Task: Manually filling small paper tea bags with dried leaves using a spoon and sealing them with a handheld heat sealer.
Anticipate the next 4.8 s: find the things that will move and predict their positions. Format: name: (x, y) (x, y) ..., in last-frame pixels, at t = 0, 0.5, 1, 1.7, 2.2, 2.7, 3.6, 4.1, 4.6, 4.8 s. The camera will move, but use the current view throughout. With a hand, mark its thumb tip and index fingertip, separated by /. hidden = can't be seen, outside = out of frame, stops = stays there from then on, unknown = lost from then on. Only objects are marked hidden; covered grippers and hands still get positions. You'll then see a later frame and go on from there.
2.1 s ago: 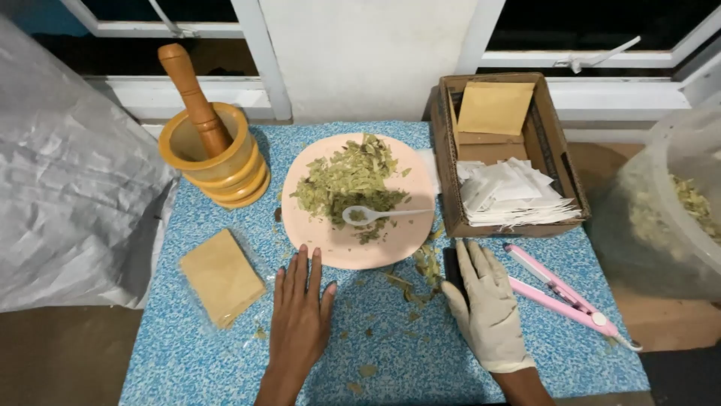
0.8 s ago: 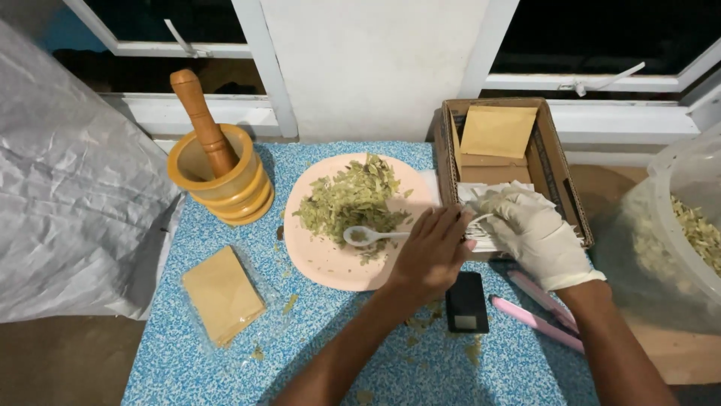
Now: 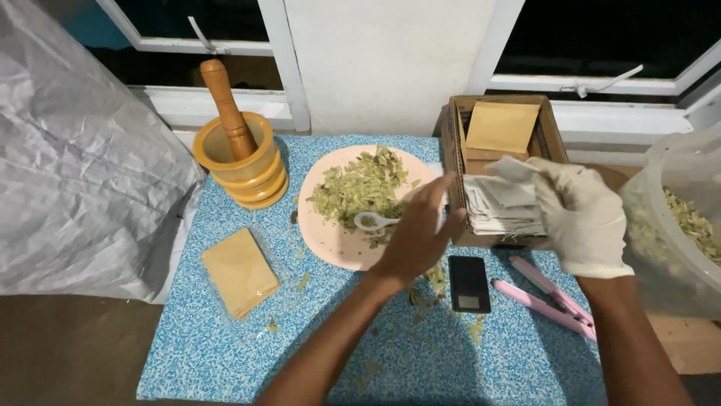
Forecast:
white paper tea bag: (513, 170) (401, 229) (393, 254) (394, 224) (397, 240) (400, 242) (406, 251) (399, 259) (394, 250) (390, 250)
left hand: (463, 213)/(457, 176) (406, 236)/(406, 232) (386, 246)/(391, 244) (386, 214)/(391, 211) (390, 232)/(391, 226) (389, 239)/(390, 229) (398, 250)/(394, 248) (398, 250)/(392, 246) (399, 250)/(391, 246) (387, 253)/(385, 244)
right hand: (539, 173)/(526, 163) (418, 250)/(413, 227) (423, 252)/(414, 244) (410, 221)/(403, 212) (409, 231)/(401, 222) (402, 235)/(407, 231) (413, 237)/(411, 236) (415, 237)/(416, 237) (401, 241)/(399, 229) (408, 240)/(413, 234)

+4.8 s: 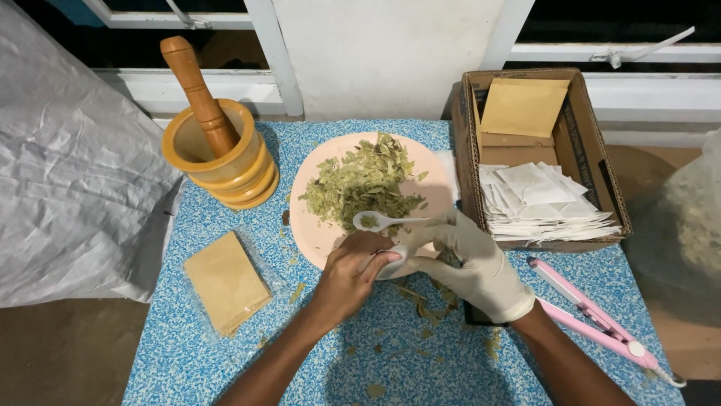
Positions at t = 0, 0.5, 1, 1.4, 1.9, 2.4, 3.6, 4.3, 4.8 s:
white paper tea bag: (391, 262) (391, 258) (379, 260) (383, 259) (402, 258) (399, 256) (379, 242) (405, 262) (400, 255)
left hand: (388, 263)/(386, 253) (388, 252)/(395, 244) (404, 264)/(405, 258) (393, 256)/(394, 250) (414, 276)/(413, 277) (409, 275)/(412, 270) (376, 242)/(373, 203) (385, 246)/(395, 246) (386, 241)/(392, 220)
right hand: (410, 252)/(416, 245) (419, 257)/(410, 256) (412, 273)/(393, 249) (395, 273)/(406, 206) (413, 258)/(402, 216) (416, 268)/(408, 213) (428, 246)/(433, 248) (413, 251)/(415, 250) (410, 259)/(407, 255)

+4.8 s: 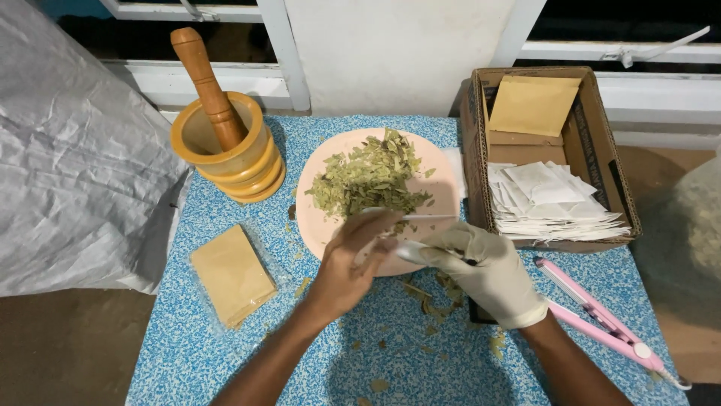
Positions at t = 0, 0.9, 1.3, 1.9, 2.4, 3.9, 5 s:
white paper tea bag: (408, 251) (416, 263) (418, 256) (413, 244) (408, 240) (420, 259) (419, 268)
pink handheld heat sealer: (593, 316) (593, 316) (593, 316) (574, 309) (590, 304) (448, 260) (449, 260)
left hand: (394, 237)/(400, 216) (402, 256)/(404, 248) (398, 253)/(402, 247) (390, 243)/(392, 230) (388, 242)/(391, 230) (403, 257)/(409, 248) (406, 261)/(409, 251)
right hand: (417, 255)/(415, 251) (431, 249)/(431, 240) (441, 275)/(442, 228) (553, 326)/(582, 277) (598, 284)/(574, 264) (440, 284)/(428, 233) (447, 285)/(461, 249)

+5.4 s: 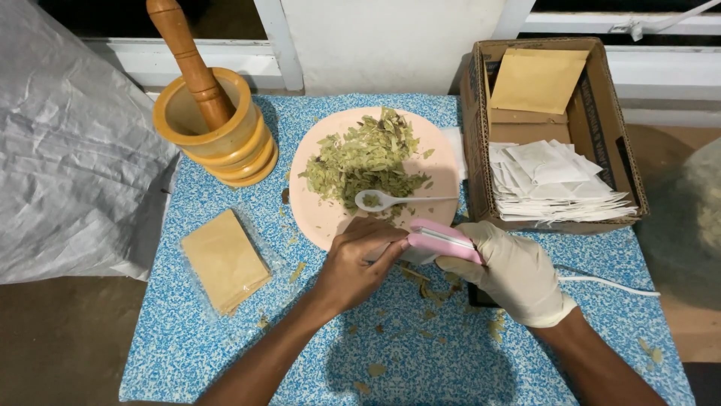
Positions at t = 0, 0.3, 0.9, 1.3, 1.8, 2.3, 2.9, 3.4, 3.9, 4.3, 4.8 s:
right hand: (448, 267)/(459, 234) (447, 252)/(459, 251) (452, 251)/(464, 246) (451, 250)/(464, 249) (450, 250)/(464, 253) (449, 254)/(465, 251) (450, 253)/(465, 254) (449, 251)/(464, 251) (449, 254)/(465, 253) (456, 256)/(470, 254) (456, 257)/(470, 253)

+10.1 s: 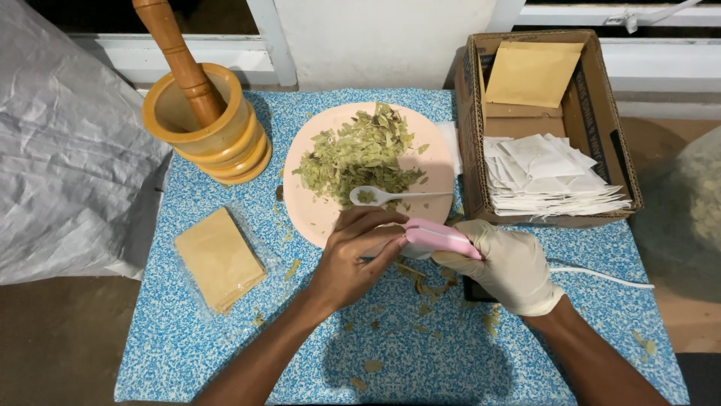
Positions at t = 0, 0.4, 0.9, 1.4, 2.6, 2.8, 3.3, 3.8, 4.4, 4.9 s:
white paper tea bag: (412, 250) (413, 250) (413, 238) (409, 230) (408, 217) (410, 223) (412, 236) (416, 236) (360, 191) (340, 167)
pink handheld heat sealer: (446, 239) (446, 239) (469, 234) (552, 272) (592, 296) stops
left hand: (405, 238)/(409, 231) (403, 239)/(407, 232) (398, 231)/(398, 229) (393, 230)/(396, 217) (384, 214)/(388, 208) (391, 221)/(391, 209) (399, 243)/(398, 219) (401, 245)/(415, 239) (353, 203)/(357, 201) (327, 176)/(330, 172)
right hand: (446, 254)/(458, 244) (442, 252)/(458, 245) (445, 261)/(462, 224) (536, 298)/(556, 244) (413, 220)/(410, 195) (417, 221)/(414, 204) (420, 229)/(422, 231) (416, 228)/(420, 242) (402, 239)/(400, 227) (271, 286)/(282, 281)

